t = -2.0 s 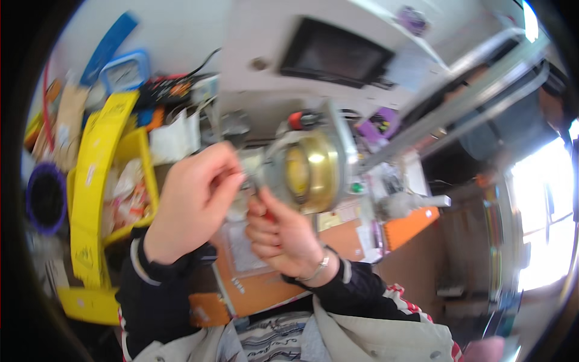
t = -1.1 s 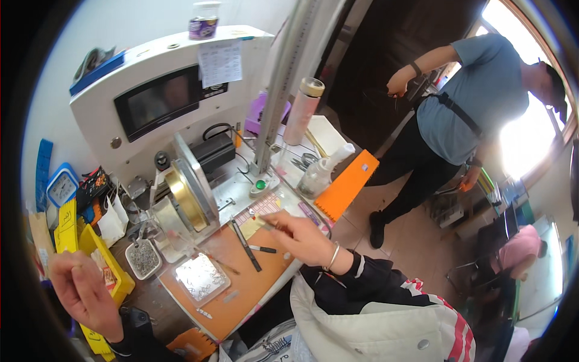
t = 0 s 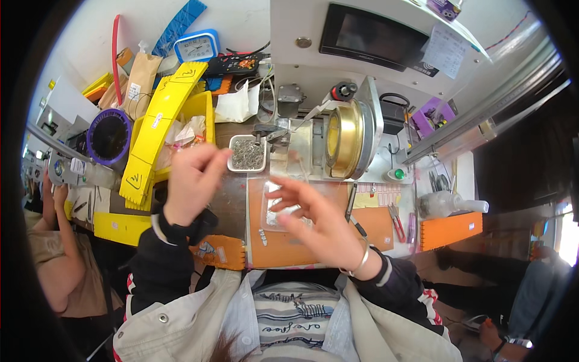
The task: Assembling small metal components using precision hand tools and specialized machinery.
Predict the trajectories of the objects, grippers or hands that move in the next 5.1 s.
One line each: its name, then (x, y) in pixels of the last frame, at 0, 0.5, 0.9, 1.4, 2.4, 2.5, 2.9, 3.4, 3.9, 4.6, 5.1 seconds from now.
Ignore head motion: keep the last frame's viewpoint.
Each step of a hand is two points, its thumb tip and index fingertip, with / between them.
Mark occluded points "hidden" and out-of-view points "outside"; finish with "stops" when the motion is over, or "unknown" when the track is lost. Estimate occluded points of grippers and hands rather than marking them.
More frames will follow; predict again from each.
thin clear fishing line: hidden (283, 150) (280, 139) (296, 144) hidden hidden hidden hidden hidden hidden (311, 183)
left hand: (228, 154)/(220, 171) (270, 145)/(284, 157) (262, 142)/(263, 139) (289, 147)/(286, 140) (290, 167)/(288, 164) (295, 168)/(295, 165) (305, 170)/(306, 166) (294, 163)/(295, 160) (299, 166)/(297, 164) (297, 167)/(297, 166) (291, 166)/(294, 164)
right hand: (278, 217)/(274, 180) (300, 135)/(295, 137) (299, 134)/(299, 137) (302, 143)/(297, 150) (310, 166)/(298, 167) (317, 188)/(303, 180) (373, 228)/(377, 227) (367, 227)/(369, 228) stops

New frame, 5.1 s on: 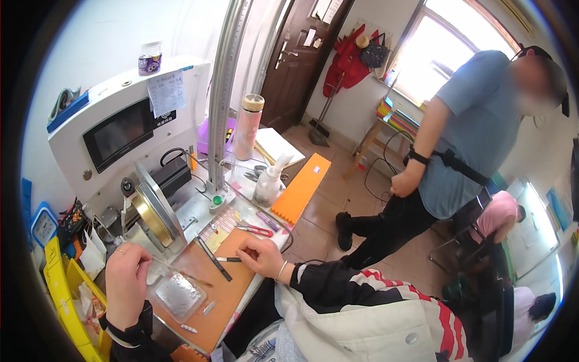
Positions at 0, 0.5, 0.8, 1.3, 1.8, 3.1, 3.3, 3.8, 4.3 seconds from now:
small white glue bottle with nozzle: (281, 163) (281, 163) (281, 163) (281, 163) (286, 158) (160, 245) (161, 245) (164, 246) (168, 244)
right hand: (239, 252)/(243, 253) (234, 253)/(239, 254) (245, 253)/(250, 255) (271, 227)/(271, 221) (287, 166)/(284, 156) (193, 254)/(200, 226) (195, 255)/(201, 226) (193, 254)/(201, 226) (197, 250)/(205, 226)

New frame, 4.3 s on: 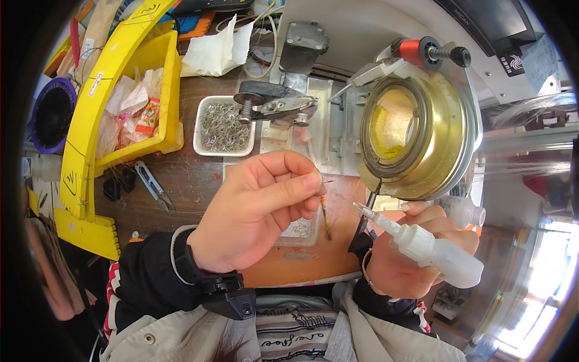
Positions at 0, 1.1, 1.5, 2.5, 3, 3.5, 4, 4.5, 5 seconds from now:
small white glue bottle with nozzle: (436, 252) (437, 254) (437, 255) (454, 252) (465, 283) (529, 266) (491, 216) stops
long black flat blade: (368, 208) (368, 208) (368, 208) (368, 208) (368, 208) (368, 208) (368, 208) (363, 213) (429, 288)
thin clear fishing line: (327, 183) (333, 190) (335, 192) (325, 189) hidden hidden hidden (314, 180) (332, 187)
right hand: (431, 279)/(446, 236) (420, 279)/(441, 233) (418, 276)/(438, 234) (372, 278)/(412, 233) (414, 271)/(433, 244) (525, 259)/(525, 253) (478, 223)/(483, 221) (354, 222)/(369, 197) (455, 327)/(422, 329)

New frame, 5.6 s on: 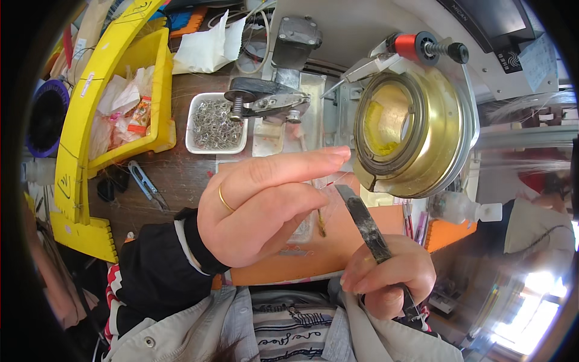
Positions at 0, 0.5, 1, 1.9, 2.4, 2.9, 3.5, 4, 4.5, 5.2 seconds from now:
long black flat blade: (373, 239) (363, 234) (367, 243) (338, 244) stops
thin clear fishing line: (329, 187) (329, 187) (332, 191) hidden hidden hidden (439, 276) hidden hidden hidden
left hand: (308, 192)/(316, 197) (302, 194)/(314, 188) (310, 197)/(315, 196) (318, 93)/(315, 84) (357, 111)/(363, 103) (369, 195)/(429, 167) (423, 280)/(441, 296) (330, 207)/(352, 232) (351, 205)/(365, 233) (352, 208)/(364, 231)
right hand: (368, 300)/(357, 284) (367, 289)/(351, 273) (382, 286)/(363, 278) (443, 241)/(455, 222) (397, 122)/(399, 107) (426, 202)/(426, 198) (431, 273)/(448, 255) (462, 169)/(475, 152) unknown

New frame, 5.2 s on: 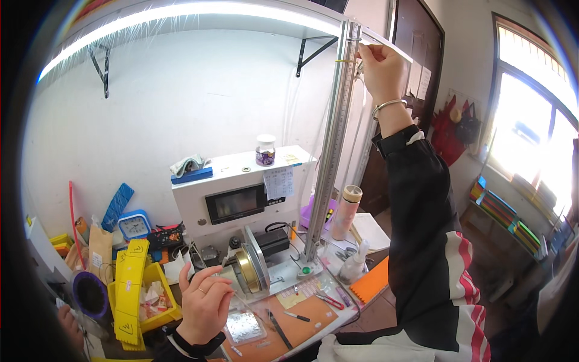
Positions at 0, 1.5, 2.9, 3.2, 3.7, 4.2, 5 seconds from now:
thin clear fishing line: hidden (301, 292) (386, 318) (399, 284) (384, 285) hidden hidden
left hand: (228, 293)/(229, 294) (284, 296)/(292, 293) (378, 317)/(386, 312) (374, 294)/(382, 278) (375, 294)/(381, 281) (376, 301)/(384, 283) (375, 306)/(385, 281)
right hand: (361, 46)/(362, 54) (316, 293)/(312, 287) (386, 321)/(388, 318) (400, 289)/(399, 289) (383, 287)/(382, 289) (385, 289)/(388, 286) (407, 263)/(407, 263)

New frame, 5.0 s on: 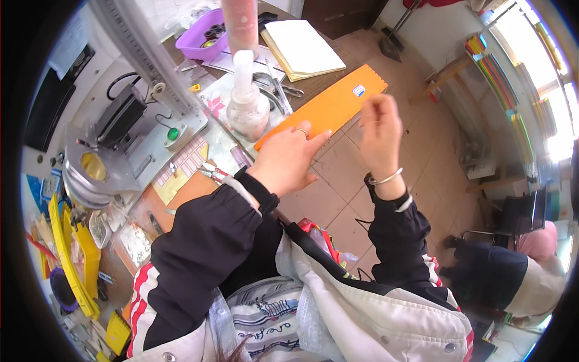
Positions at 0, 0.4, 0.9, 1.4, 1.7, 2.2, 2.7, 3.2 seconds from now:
left hand: (311, 175)/(326, 133) (146, 321)/(142, 333) unknown
right hand: (365, 105)/(366, 105) (544, 162)/(547, 156) unknown

